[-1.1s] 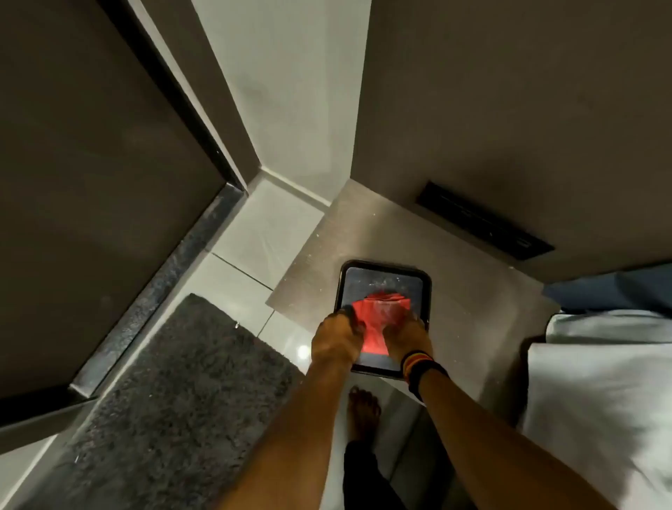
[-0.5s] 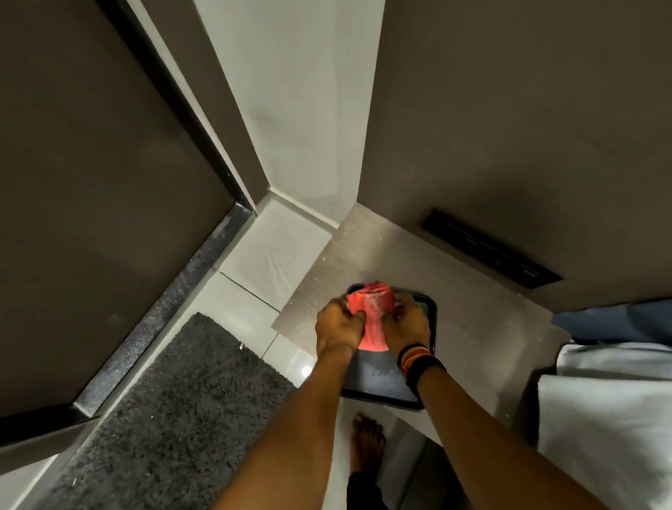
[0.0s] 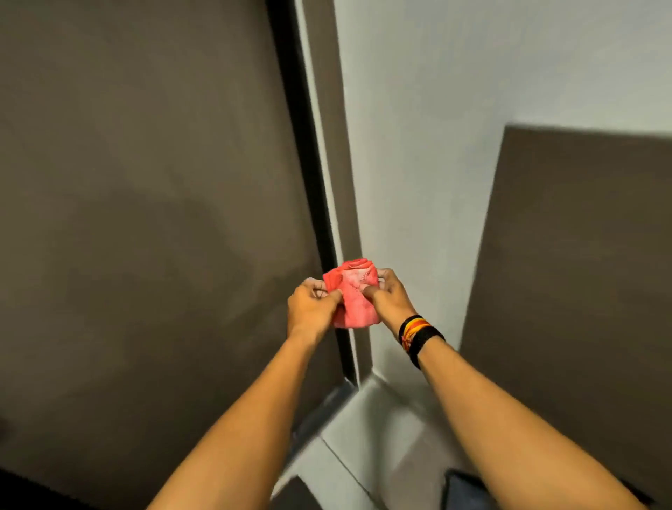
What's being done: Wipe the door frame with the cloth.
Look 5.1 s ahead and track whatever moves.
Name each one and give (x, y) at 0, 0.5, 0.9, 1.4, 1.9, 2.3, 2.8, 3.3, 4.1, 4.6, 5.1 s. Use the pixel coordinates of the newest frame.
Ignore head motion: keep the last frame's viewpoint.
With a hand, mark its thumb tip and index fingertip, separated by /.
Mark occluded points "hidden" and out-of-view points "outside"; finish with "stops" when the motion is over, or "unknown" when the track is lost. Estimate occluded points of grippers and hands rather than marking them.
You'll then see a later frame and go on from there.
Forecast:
red cloth: (353, 293) outside hidden outside outside hidden hidden hidden hidden outside (15, 425)
left hand: (338, 294)/(332, 295) outside unknown
right hand: (364, 289)/(366, 277) outside unknown

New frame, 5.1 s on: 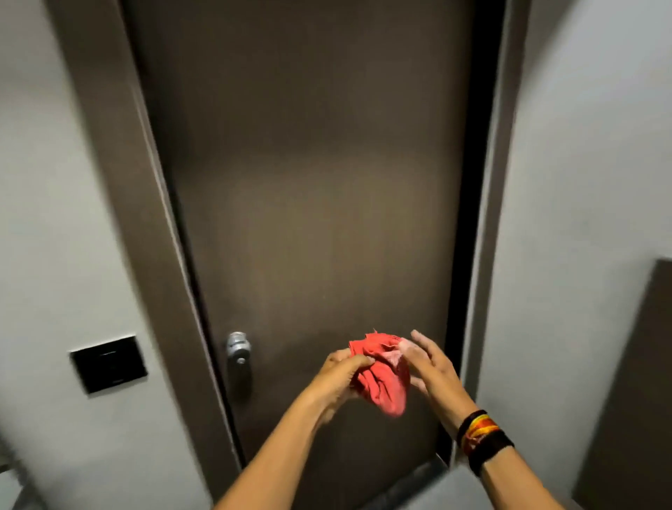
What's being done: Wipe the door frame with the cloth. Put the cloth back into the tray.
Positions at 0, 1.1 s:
red cloth: (381, 371) outside
left hand: (370, 368)/(380, 361) outside
right hand: (401, 348)/(404, 332) outside

